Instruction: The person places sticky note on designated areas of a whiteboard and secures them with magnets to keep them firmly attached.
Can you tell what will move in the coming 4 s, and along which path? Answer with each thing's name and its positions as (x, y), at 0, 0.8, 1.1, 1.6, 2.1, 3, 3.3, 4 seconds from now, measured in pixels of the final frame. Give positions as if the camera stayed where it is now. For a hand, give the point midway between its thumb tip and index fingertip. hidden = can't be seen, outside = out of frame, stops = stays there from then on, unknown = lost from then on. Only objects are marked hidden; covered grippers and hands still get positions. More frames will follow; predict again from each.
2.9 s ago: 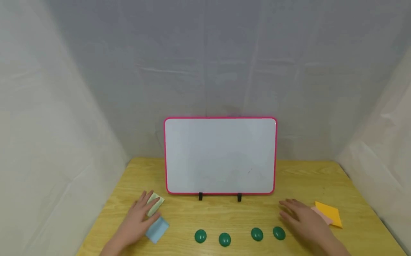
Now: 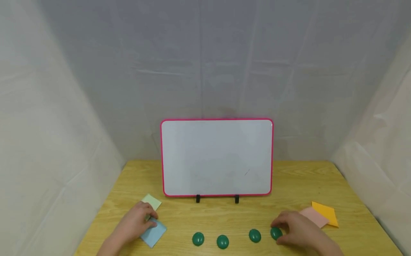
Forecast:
blue sticky note: (153, 233) (153, 233) (154, 232) (155, 229) (156, 224) (160, 214) (163, 212) (164, 211)
round green magnet: (277, 233) (277, 233) (277, 233) (277, 233) (276, 230) (274, 226) (273, 225) (272, 222)
left hand: (154, 219) (153, 218) (152, 218) (152, 215) (153, 210) (154, 200) stops
right hand: (265, 231) (266, 231) (267, 232) (266, 231) (266, 228) (264, 224) (263, 223) (262, 221)

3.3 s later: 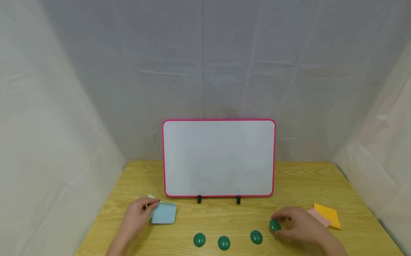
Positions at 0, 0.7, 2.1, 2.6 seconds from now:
blue sticky note: (164, 213) (165, 211) (169, 209) (178, 202)
round green magnet: (275, 226) (274, 223) (269, 221) (263, 212)
left hand: (156, 199) (156, 198) (159, 195) (168, 188)
right hand: (265, 224) (263, 222) (259, 219) (254, 210)

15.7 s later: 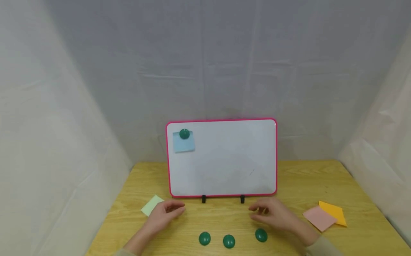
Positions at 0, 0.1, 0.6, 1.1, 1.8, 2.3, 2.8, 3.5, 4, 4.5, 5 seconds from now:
left hand: (180, 203) (179, 204) (171, 206) (161, 208) (145, 204) (138, 201) (142, 201) (143, 203) stops
right hand: (244, 211) (245, 212) (252, 215) (256, 218) (257, 222) (256, 225) (254, 229) (253, 232) stops

